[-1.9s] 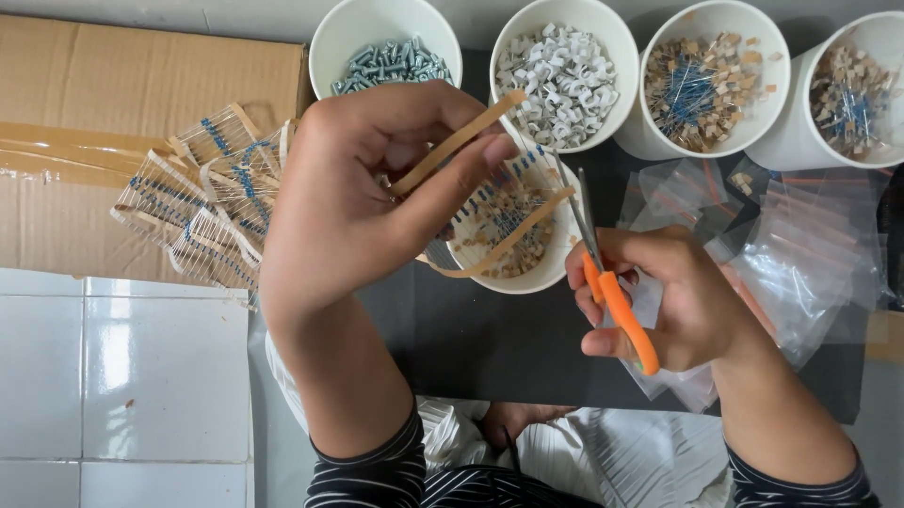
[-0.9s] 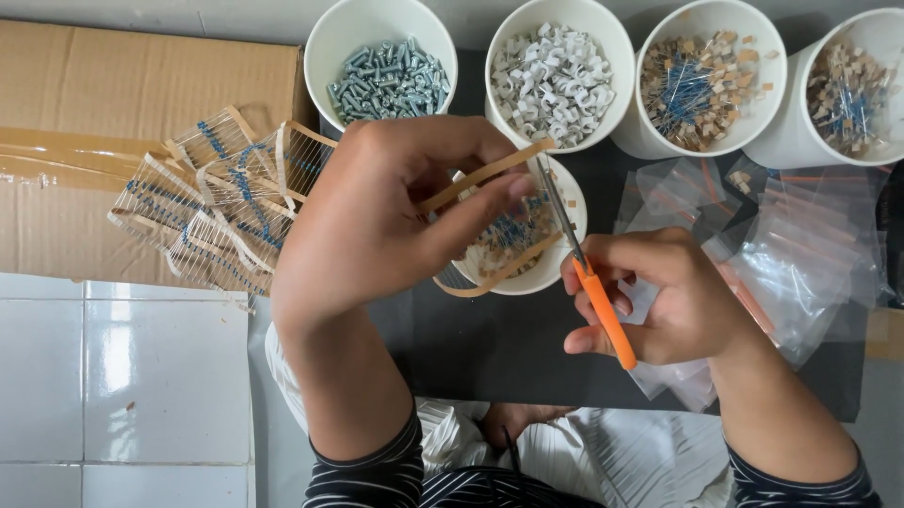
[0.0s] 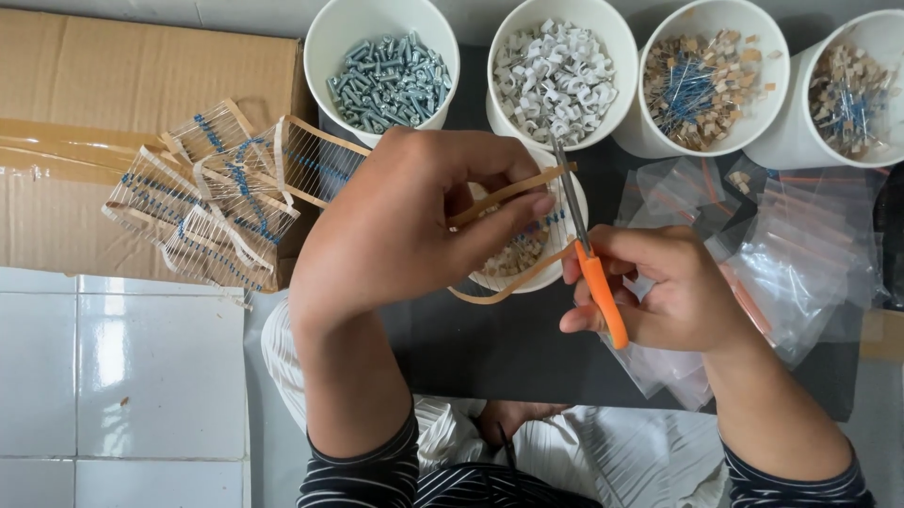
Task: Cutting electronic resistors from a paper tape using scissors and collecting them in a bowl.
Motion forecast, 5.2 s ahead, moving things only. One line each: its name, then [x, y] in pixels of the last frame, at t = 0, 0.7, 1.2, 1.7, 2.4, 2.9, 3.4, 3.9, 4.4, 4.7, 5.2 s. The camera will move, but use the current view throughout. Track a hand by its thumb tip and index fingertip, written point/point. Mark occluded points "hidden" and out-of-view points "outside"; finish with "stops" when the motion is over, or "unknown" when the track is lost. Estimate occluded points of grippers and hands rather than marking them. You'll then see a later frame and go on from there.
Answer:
orange-handled scissors: [590, 262] [584, 259] [596, 284] [587, 279] [594, 274] [591, 262] [584, 261] [592, 283] [585, 281] [582, 277] [585, 271]
paper tape strip of blue resistors: [514, 233] [507, 237] [496, 197] [502, 204] [523, 233] [519, 228] [510, 230] [500, 210] [504, 208] [501, 206] [515, 233]
left hand: [546, 203]/[529, 216] [536, 201]/[511, 219] [519, 145]/[505, 178] [527, 157]/[502, 194] [561, 204]/[546, 207] [552, 195]/[540, 206] [545, 196]/[537, 201] [518, 176]/[516, 187] [523, 176]/[515, 194] [518, 171]/[507, 192] [546, 207]/[540, 205]
right hand: [561, 332]/[575, 285] [556, 330]/[576, 290] [571, 357]/[586, 306] [564, 357]/[577, 299] [562, 342]/[581, 291] [562, 335]/[580, 288] [557, 334]/[578, 290] [570, 356]/[580, 304] [563, 359]/[577, 304] [561, 355]/[574, 300] [560, 343]/[576, 295]

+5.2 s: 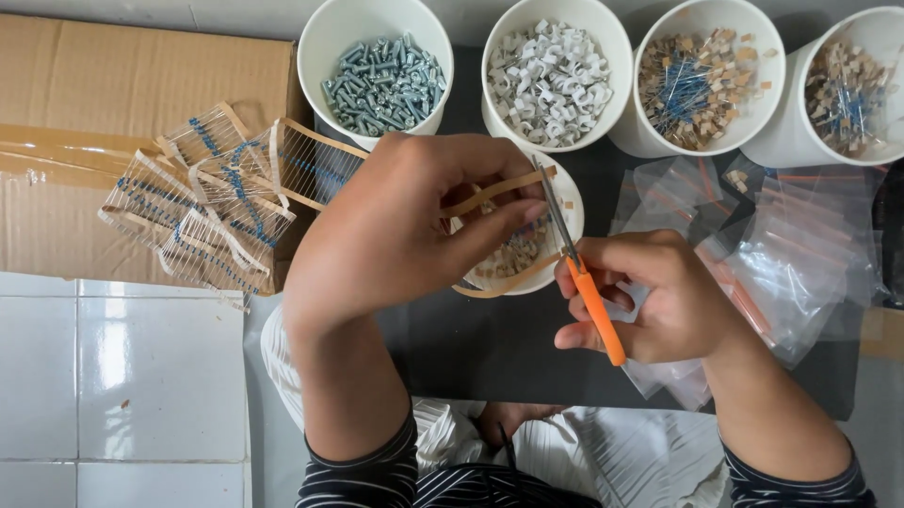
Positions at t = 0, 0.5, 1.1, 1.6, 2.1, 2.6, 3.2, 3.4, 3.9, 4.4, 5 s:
paper tape strip of blue resistors: [506, 234] [502, 234] [487, 213] [485, 201] [485, 203] [502, 229] [498, 222] [494, 216] [485, 195] [489, 195] [509, 228]
left hand: [536, 208]/[531, 206] [535, 206]/[528, 210] [517, 176]/[506, 179] [515, 157]/[504, 176] [509, 166]/[508, 161] [531, 200]/[539, 191] [523, 198]/[517, 197] [518, 189]/[515, 187] [515, 158]/[494, 172] [517, 158]/[493, 173] [543, 206]/[535, 202]

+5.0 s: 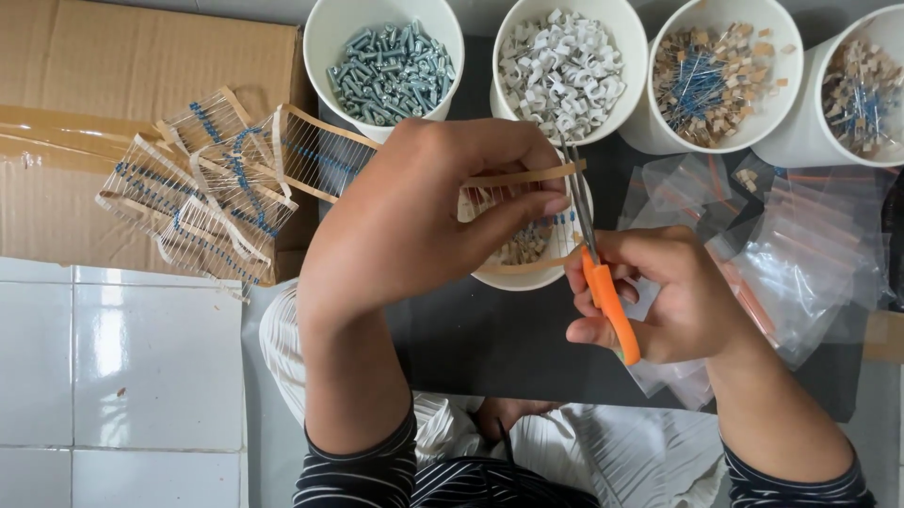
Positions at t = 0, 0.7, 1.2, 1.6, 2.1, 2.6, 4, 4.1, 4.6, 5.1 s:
paper tape strip of blue resistors: [521, 223] [514, 224] [502, 185] [506, 191] [524, 220] [515, 209] [504, 213] [499, 212] [488, 178] [501, 183]
left hand: [557, 201]/[549, 196] [546, 202]/[532, 200] [530, 153]/[512, 164] [534, 155]/[507, 174] [550, 200]/[547, 197] [544, 183]/[533, 189] [527, 186]/[535, 186] [524, 183]/[523, 184] [510, 132]/[511, 146] [529, 143]/[536, 136]
right hand: [564, 338]/[579, 290] [562, 325]/[576, 283] [577, 354]/[581, 304] [566, 353]/[578, 301] [567, 346]/[588, 301] [565, 335]/[582, 291] [560, 327]/[579, 286] [562, 320]/[582, 281] [578, 346]/[593, 304] [568, 348]/[588, 303]

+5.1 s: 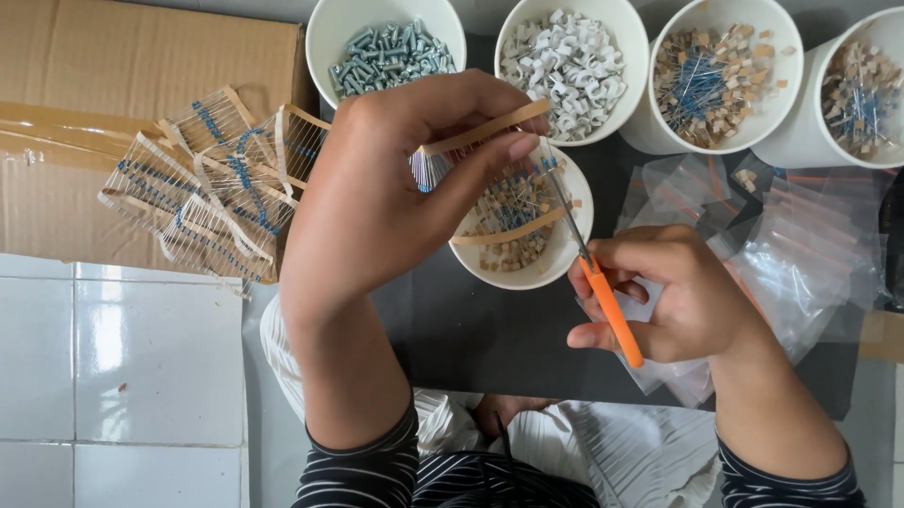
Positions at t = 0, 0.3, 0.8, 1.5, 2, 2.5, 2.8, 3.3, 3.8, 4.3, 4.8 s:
paper tape strip of blue resistors: [501, 179] [499, 176] [500, 181] [522, 214] [512, 208] [500, 183] [501, 181] [501, 182] [526, 218] [515, 215] [506, 188]
left hand: [530, 140]/[537, 133] [527, 136]/[535, 130] [531, 143]/[540, 136] [557, 182]/[565, 178] [528, 180]/[522, 179] [513, 136]/[511, 149] [516, 133]/[514, 152] [514, 136]/[513, 153] [551, 188]/[549, 193] [545, 182]/[543, 187] [528, 144]/[515, 163]
right hand: [567, 344]/[587, 300] [570, 343]/[586, 294] [566, 341]/[591, 298] [564, 326]/[583, 287] [563, 323]/[583, 285] [579, 348]/[594, 302] [569, 350]/[589, 300] [561, 338]/[587, 300] [568, 332]/[588, 290] [563, 329]/[581, 289] [572, 350]/[588, 304]

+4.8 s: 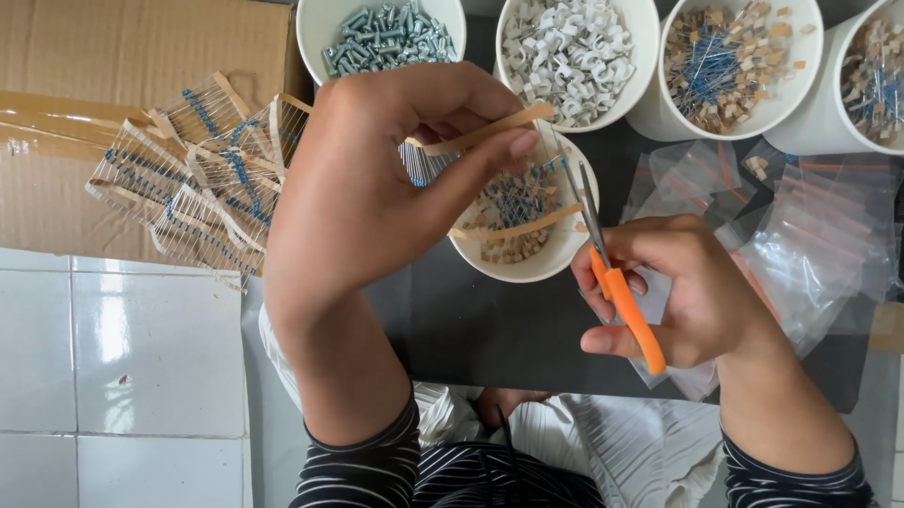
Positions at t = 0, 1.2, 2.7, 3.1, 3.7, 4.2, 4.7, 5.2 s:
orange-handled scissors: [607, 270] [604, 262] [602, 265] [601, 260] [603, 255] [601, 248] [600, 245] [612, 259]
paper tape strip of blue resistors: [508, 178] [520, 208] [510, 173] [508, 173] [519, 196] [526, 199] [515, 195] [510, 177]
left hand: [533, 130]/[519, 151] [559, 171]/[551, 175] [547, 124]/[533, 134] [533, 124]/[545, 107] [548, 153]/[562, 131] [559, 156]/[572, 155] [532, 150]/[534, 159] [517, 118]/[518, 135]
right hand: [576, 347]/[594, 299] [569, 337]/[591, 287] [565, 338]/[592, 291] [564, 333]/[594, 290] [564, 324]/[594, 285] [567, 318]/[586, 276] [565, 316]/[587, 272] [576, 335]/[594, 288]

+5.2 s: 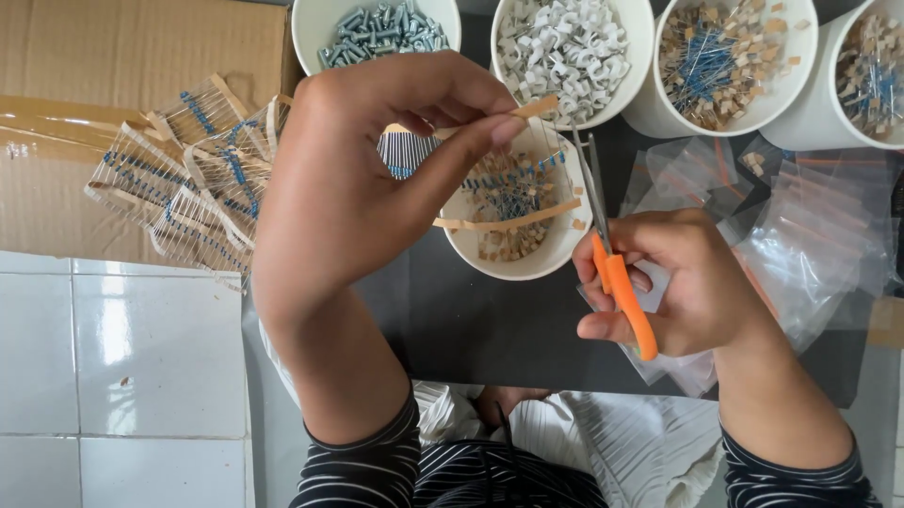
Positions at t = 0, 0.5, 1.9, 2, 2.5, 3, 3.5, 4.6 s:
paper tape strip of blue resistors: [504, 175] [504, 166] [521, 202] [519, 203] [496, 175] [495, 172] [496, 172] [523, 203]
left hand: [511, 116]/[512, 134] [512, 104]/[512, 117] [552, 154]/[546, 173] [551, 155]/[543, 170] [514, 105]/[509, 129] [522, 101]/[518, 132] [519, 101]/[516, 129] [556, 157]/[558, 167]

